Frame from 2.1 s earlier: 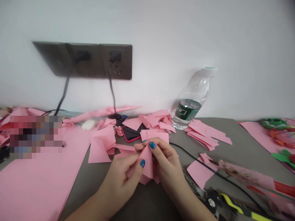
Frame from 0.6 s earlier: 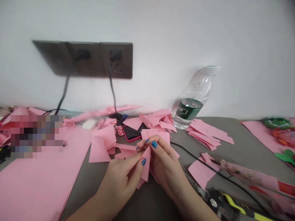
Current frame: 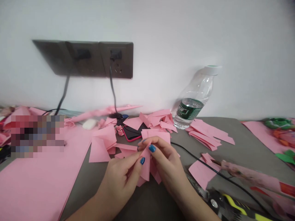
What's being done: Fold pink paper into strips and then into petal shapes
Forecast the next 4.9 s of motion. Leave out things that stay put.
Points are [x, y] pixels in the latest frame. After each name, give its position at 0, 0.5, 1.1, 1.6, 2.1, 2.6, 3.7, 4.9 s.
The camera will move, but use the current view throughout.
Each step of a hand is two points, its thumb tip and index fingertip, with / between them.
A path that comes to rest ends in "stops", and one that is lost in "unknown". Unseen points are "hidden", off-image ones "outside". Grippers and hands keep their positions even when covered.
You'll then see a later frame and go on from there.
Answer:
pink paper folded into a triangle: [146, 165] [146, 170] [147, 169] [147, 169] [150, 172] [149, 174] [149, 164] [146, 154]
left hand: [141, 158]/[145, 170] [144, 159]/[142, 175] [144, 158]/[139, 176] [145, 159]/[138, 178] [147, 162]/[136, 179] [147, 163]/[136, 179] [140, 161]/[146, 171] [137, 157]/[145, 156]
right hand: [149, 143]/[145, 145] [147, 145]/[146, 149] [146, 145]/[145, 153] [148, 146]/[148, 155] [151, 144]/[154, 155] [152, 147]/[154, 156] [156, 142]/[151, 146] [169, 135]/[161, 133]

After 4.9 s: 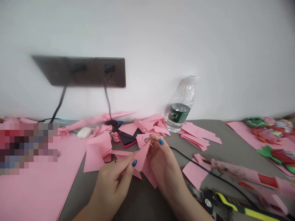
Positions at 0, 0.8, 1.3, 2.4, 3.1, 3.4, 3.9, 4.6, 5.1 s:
pink paper folded into a triangle: [141, 158] [155, 181] [132, 154] [143, 168] [142, 170] [139, 172] [130, 164] [126, 152] [131, 148]
left hand: [132, 162]/[140, 161] [129, 172]/[150, 171] [128, 155]/[137, 148] [138, 161]/[130, 178] [133, 160]/[122, 179] [130, 159]/[124, 176] [120, 149]/[112, 168] [116, 148]/[114, 167] [122, 151]/[118, 170]
right hand: [160, 138]/[154, 137] [161, 145]/[158, 166] [144, 153]/[141, 156] [148, 145]/[151, 155] [145, 146]/[151, 157] [132, 157]/[134, 162] [129, 167]/[143, 191] [136, 152]/[141, 166] [146, 143]/[143, 149]

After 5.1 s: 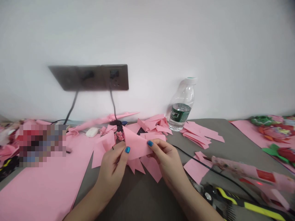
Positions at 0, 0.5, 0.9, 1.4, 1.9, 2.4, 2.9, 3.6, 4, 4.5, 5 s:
pink paper folded into a triangle: [135, 144] [140, 146] [126, 177] [128, 179] [148, 147] [144, 154] [148, 147] [152, 146] [151, 138] [139, 151] [146, 157]
left hand: [127, 147]/[124, 163] [130, 154]/[133, 164] [134, 150]/[130, 159] [132, 159]/[127, 166] [121, 145]/[116, 155] [134, 150]/[132, 161] [138, 154]/[134, 173] [137, 154]/[128, 167] [137, 150]/[135, 164] [134, 146]/[132, 151] [132, 150]/[138, 148]
right hand: [148, 140]/[146, 146] [154, 138]/[151, 145] [137, 156]/[136, 163] [140, 155]/[136, 161] [158, 135]/[157, 141] [150, 139]/[149, 142] [153, 137]/[151, 141] [155, 135]/[153, 136] [145, 143]/[145, 149] [141, 151]/[135, 152] [147, 146]/[143, 148]

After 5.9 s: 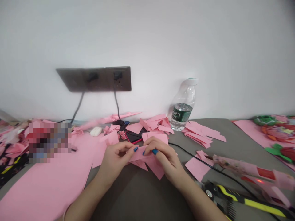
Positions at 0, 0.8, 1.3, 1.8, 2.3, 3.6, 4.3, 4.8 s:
pink paper folded into a triangle: [142, 154] [143, 157] [143, 161] [152, 138] [144, 145] [143, 167] [140, 149] [124, 140]
left hand: [135, 147]/[137, 153] [137, 152]/[142, 159] [138, 156]/[141, 168] [128, 145]/[134, 149] [132, 146]/[139, 145] [136, 146]/[133, 155] [141, 151]/[135, 157] [133, 142]/[131, 146]
right hand: [154, 149]/[148, 159] [143, 148]/[141, 156] [141, 152]/[143, 157] [161, 132]/[163, 138] [157, 141]/[149, 134] [140, 153]/[142, 157] [145, 144]/[149, 151] [144, 146]/[144, 146]

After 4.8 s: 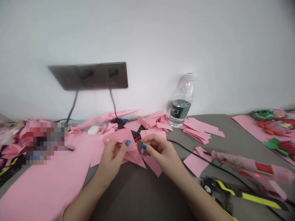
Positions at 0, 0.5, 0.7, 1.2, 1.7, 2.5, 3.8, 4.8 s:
pink paper folded into a triangle: [121, 139] [136, 147] [137, 154] [136, 157] [136, 160] [136, 160] hidden hidden
square pink paper sheet: [154, 165] [156, 161] [156, 161] [149, 150] [145, 142] [139, 143] [145, 153] [135, 152]
left hand: [130, 140]/[129, 145] [126, 145]/[130, 149] [127, 147]/[134, 148] [140, 154]/[138, 147] [131, 143]/[133, 154] [129, 140]/[130, 144] [128, 143]/[133, 139] [132, 140]/[134, 142]
right hand: [142, 144]/[141, 144] [160, 152]/[162, 142] [166, 151]/[163, 147] [160, 132]/[160, 135] [158, 131]/[156, 136] [150, 138]/[154, 138] [148, 140]/[149, 144] [145, 154]/[129, 148]

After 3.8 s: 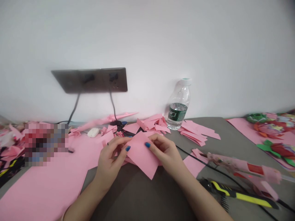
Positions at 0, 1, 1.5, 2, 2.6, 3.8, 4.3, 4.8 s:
square pink paper sheet: [143, 154] [134, 154] [138, 163] [140, 159] [146, 160] [146, 163] [146, 165] [147, 166]
left hand: [127, 144]/[131, 140] [131, 142]/[133, 144] [136, 147]/[139, 156] [139, 150]/[137, 147] [148, 161]/[150, 152] [143, 156]/[151, 146] [142, 158]/[151, 151] [143, 160]/[152, 157]
right hand: [146, 142]/[147, 146] [143, 156]/[128, 150] [137, 163]/[129, 143] [143, 150]/[136, 135] [146, 147]/[139, 135] [145, 142]/[139, 146] [147, 140]/[140, 145] [150, 138]/[143, 146]

